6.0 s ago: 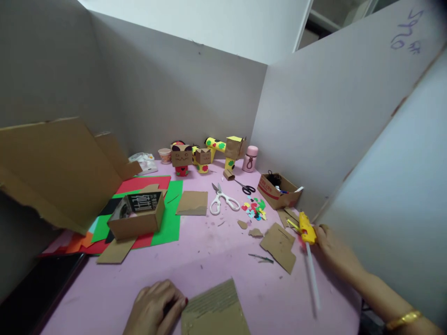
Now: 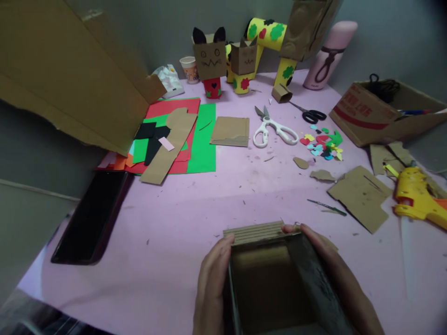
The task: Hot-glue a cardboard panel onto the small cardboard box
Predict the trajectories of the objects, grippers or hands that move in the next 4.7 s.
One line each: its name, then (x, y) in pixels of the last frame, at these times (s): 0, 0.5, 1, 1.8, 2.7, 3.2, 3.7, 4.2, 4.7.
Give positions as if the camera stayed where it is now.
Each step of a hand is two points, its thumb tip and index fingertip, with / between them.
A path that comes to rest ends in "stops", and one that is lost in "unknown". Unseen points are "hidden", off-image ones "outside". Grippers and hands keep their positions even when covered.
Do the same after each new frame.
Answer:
small open cardboard box: (281, 287) (280, 285) (279, 284) (283, 291) (291, 276) (284, 273) (274, 287) (270, 282) (273, 292)
large green-backed cardboard panel: (256, 234) (256, 234) (256, 234) (261, 231) (314, 268) (305, 264) (233, 321) (224, 293) (225, 304)
left hand: (229, 283)/(232, 249) (230, 275)/(231, 241) (234, 283)/(233, 247) outside/(234, 253) (313, 328)/(317, 240) (331, 333)/(290, 232) outside/(178, 246) (193, 260)/(204, 221) (172, 308)/(219, 213)
right hand: (310, 268)/(301, 231) (309, 264)/(297, 232) (334, 306)/(302, 233) (362, 295)/(305, 227) (390, 244)/(342, 223) (368, 242)/(324, 225) (370, 248)/(316, 218) (322, 242)/(289, 218) (351, 262)/(317, 209)

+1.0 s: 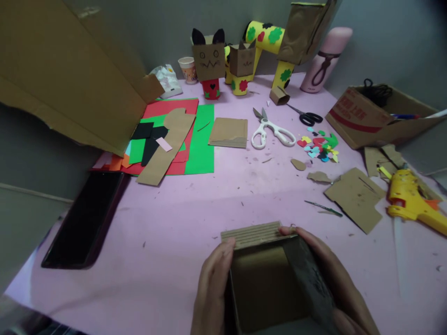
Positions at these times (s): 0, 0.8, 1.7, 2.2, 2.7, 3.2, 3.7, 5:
small open cardboard box: (278, 287) (282, 293) (289, 278) (282, 275) (273, 290) (268, 284) (271, 295) (272, 302)
large green-backed cardboard panel: (253, 234) (260, 233) (311, 270) (303, 265) (232, 325) (222, 296) (223, 307) (224, 321)
left hand: (232, 286)/(231, 250) outside/(233, 255) (311, 329)/(315, 241) (329, 334)/(288, 233) outside/(175, 248) (191, 263)/(202, 223) (170, 313)/(218, 215) (185, 298)/(215, 220)
right hand: (332, 307)/(300, 235) (359, 296)/(303, 228) (384, 245)/(338, 224) (364, 243)/(321, 226) (365, 249)/(314, 219) (319, 243)/(287, 220) (348, 263)/(314, 210) (346, 261)/(298, 210)

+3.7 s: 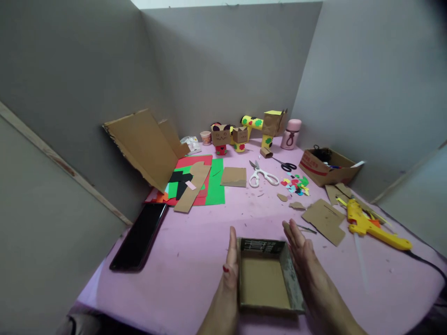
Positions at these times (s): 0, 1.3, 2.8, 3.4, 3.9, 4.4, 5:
small open cardboard box: (269, 276) (268, 277) (286, 276) (282, 275) (259, 274) (270, 288) (267, 281)
large green-backed cardboard panel: (239, 274) (239, 276) hidden hidden hidden (240, 305) hidden
left hand: (213, 263)/(232, 227) (222, 250)/(231, 227) (331, 311)/(278, 230) (334, 306)/(286, 232) (340, 309)/(291, 235) (218, 229)/(228, 213) (232, 232)/(238, 217)
right hand: (303, 242)/(292, 222) (296, 235)/(282, 222) (325, 230)/(299, 216) (327, 247)/(299, 232) (327, 256)/(295, 241) (295, 243)/(290, 211) (287, 237)/(278, 220)

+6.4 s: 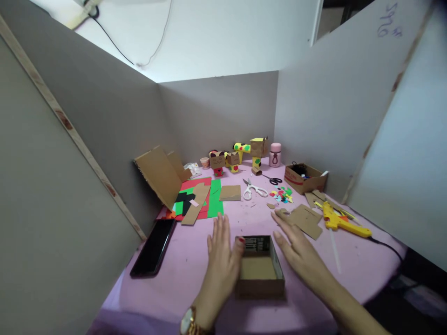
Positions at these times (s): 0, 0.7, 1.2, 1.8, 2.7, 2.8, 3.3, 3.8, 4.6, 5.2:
small open cardboard box: (259, 267) (256, 263) (252, 259) (253, 264) (253, 264) (253, 264) (253, 264) (253, 264) (253, 264) (257, 285)
large green-backed cardboard panel: hidden (253, 235) (249, 225) (250, 234) (250, 234) (253, 269) (253, 268) (252, 266) (254, 268) (254, 260)
left hand: (241, 239)/(226, 219) (237, 247)/(236, 233) (228, 260)/(234, 249) (218, 263)/(222, 251) (219, 272)/(217, 257) (215, 270)/(215, 259) (215, 271)/(216, 259) (218, 272)/(219, 259) (221, 274)/(219, 259) (242, 291)/(229, 240)
right hand: (273, 235)/(269, 218) (273, 252)/(269, 235) (277, 265)/(272, 246) (289, 260)/(278, 250) (268, 249)/(267, 224) (236, 246)/(239, 218) (224, 257)/(232, 228) (223, 261)/(232, 230) (225, 257)/(230, 227) (283, 307)/(276, 241)

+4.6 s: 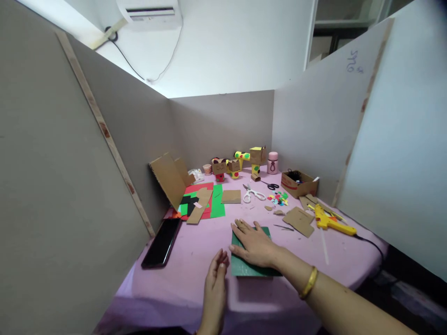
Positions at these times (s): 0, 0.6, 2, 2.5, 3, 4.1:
small open cardboard box: (253, 277) (255, 271) (264, 239) (260, 248) (257, 253) (253, 258)
large green-backed cardboard panel: (253, 259) (253, 253) (271, 214) (265, 217) (261, 221) (261, 225)
left hand: (224, 260)/(222, 251) (242, 273)/(231, 234) (227, 252)/(229, 233) (227, 241)/(234, 229) (229, 240)/(236, 235) (233, 247)/(236, 243)
right hand: (228, 244)/(232, 222) (278, 287)/(272, 235) (282, 236)/(262, 247) (281, 241)/(256, 255) (276, 244)/(250, 258) (270, 250)/(254, 261)

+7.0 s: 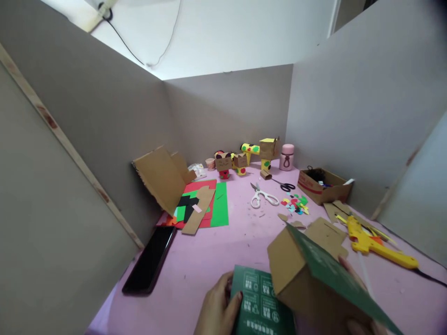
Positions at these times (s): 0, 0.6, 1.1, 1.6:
small open cardboard box: hidden (223, 324) (254, 305) (282, 288)
large green-backed cardboard panel: hidden (262, 306) (261, 306) (290, 261)
small green-backed cardboard panel: (260, 302) hidden hidden (255, 329)
left hand: (244, 293)/(243, 278) outside/(231, 263) (252, 324)/(253, 272) outside/(230, 255)

